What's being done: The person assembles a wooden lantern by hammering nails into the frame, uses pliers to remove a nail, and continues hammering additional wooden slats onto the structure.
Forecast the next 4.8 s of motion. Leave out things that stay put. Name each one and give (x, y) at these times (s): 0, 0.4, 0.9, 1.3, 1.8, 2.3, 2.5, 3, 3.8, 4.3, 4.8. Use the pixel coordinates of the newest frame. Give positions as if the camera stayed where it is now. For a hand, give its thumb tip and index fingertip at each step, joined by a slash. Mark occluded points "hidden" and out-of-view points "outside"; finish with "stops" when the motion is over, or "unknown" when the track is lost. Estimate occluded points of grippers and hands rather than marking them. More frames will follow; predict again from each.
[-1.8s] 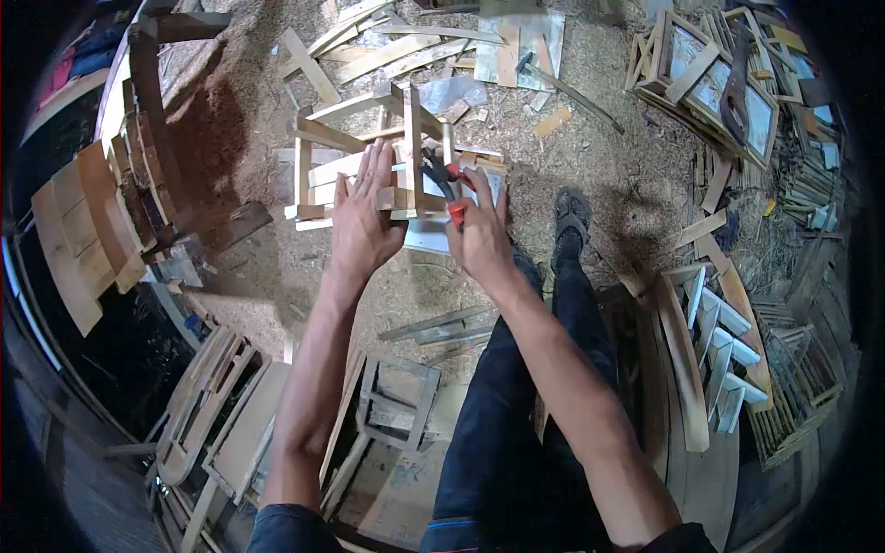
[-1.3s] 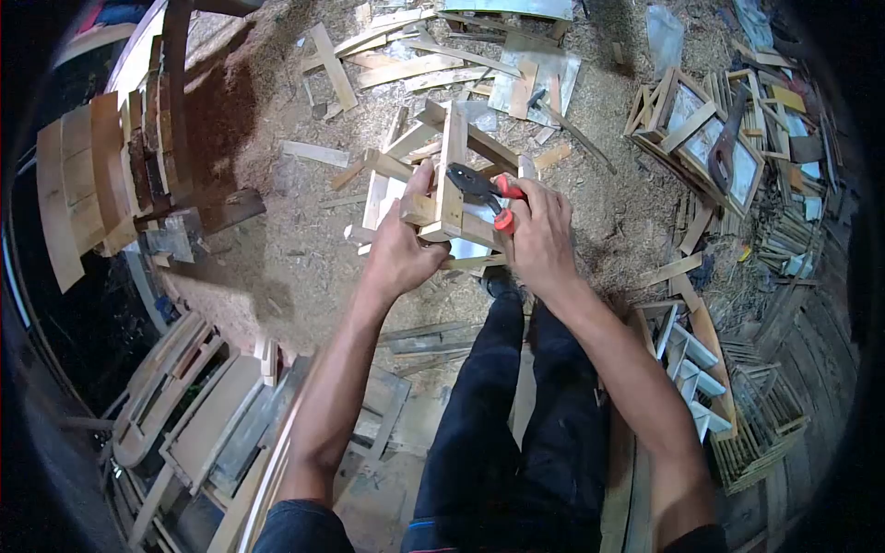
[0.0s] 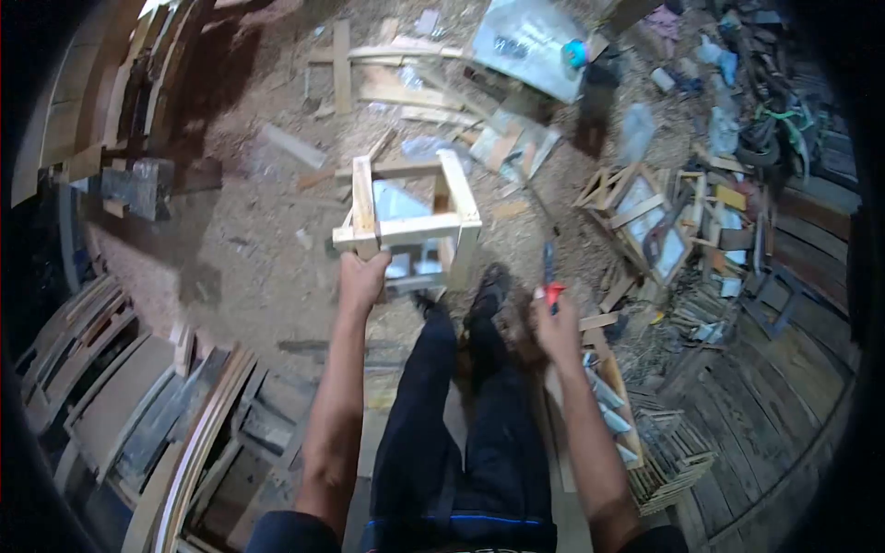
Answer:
wooden lantern frame: (408, 221) (409, 209) (460, 122) (498, 92) (496, 95) (496, 98) (488, 106) (481, 126) (379, 224) (378, 239) (404, 254)
red-handled pliers: (550, 281) (539, 191) (552, 76) (561, 76) stops
left hand: (389, 253)/(389, 250) (402, 252)/(362, 212) (440, 152)/(412, 135) (502, 109)/(469, 78) (501, 108)/(468, 81) (483, 125)/(456, 91) (480, 137)/(455, 110) (461, 166)/(451, 154) (366, 285)/(359, 264) (374, 294)/(362, 276) (405, 296)/(391, 279)
right hand: (540, 290)/(544, 303) (531, 192)/(536, 199) (546, 82)/(558, 72) (516, 49)/(519, 51) (514, 54)/(517, 53) (518, 44)/(524, 45) (521, 41)/(525, 40) (532, 46)/(536, 49) (451, 238)/(450, 235) (442, 243)/(440, 241) (397, 282)/(401, 275)

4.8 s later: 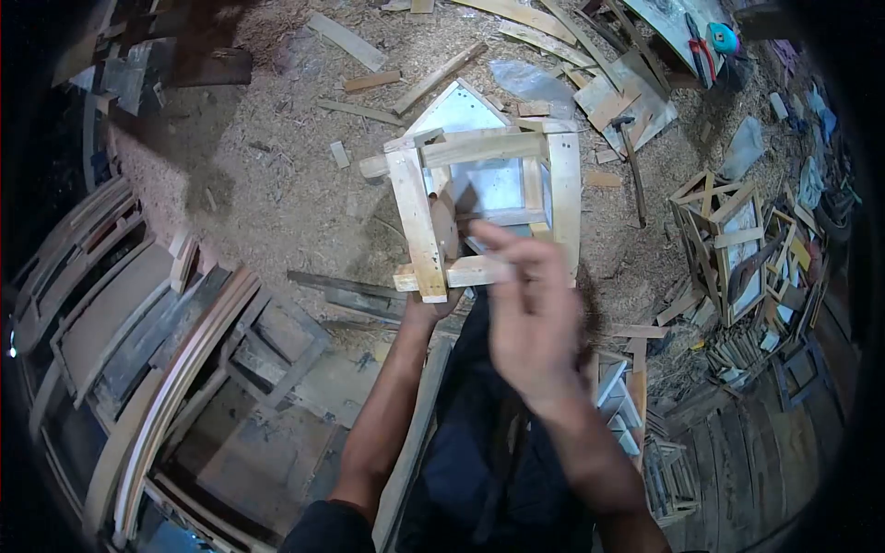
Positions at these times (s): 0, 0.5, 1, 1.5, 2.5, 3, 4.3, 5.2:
wooden lantern frame: (484, 205) (480, 204) (492, 198) (495, 200) (494, 200) (493, 209) (491, 233) (493, 215)
small metal nail: hidden hidden (450, 260) (450, 256) (451, 251) (449, 256) (444, 263) (443, 189)
left hand: (472, 266)/(457, 238) (375, 234)/(384, 215) (420, 218)/(432, 214) (421, 221)/(431, 222) (424, 219)/(433, 212) (424, 214)/(433, 207) stops
right hand: (494, 266)/(501, 254) (455, 268)/(462, 259) (453, 276)/(459, 266) (454, 271)/(461, 258) (455, 264)/(460, 252) (457, 265)/(461, 252) (452, 274)/(456, 265) (445, 193)/(454, 177)

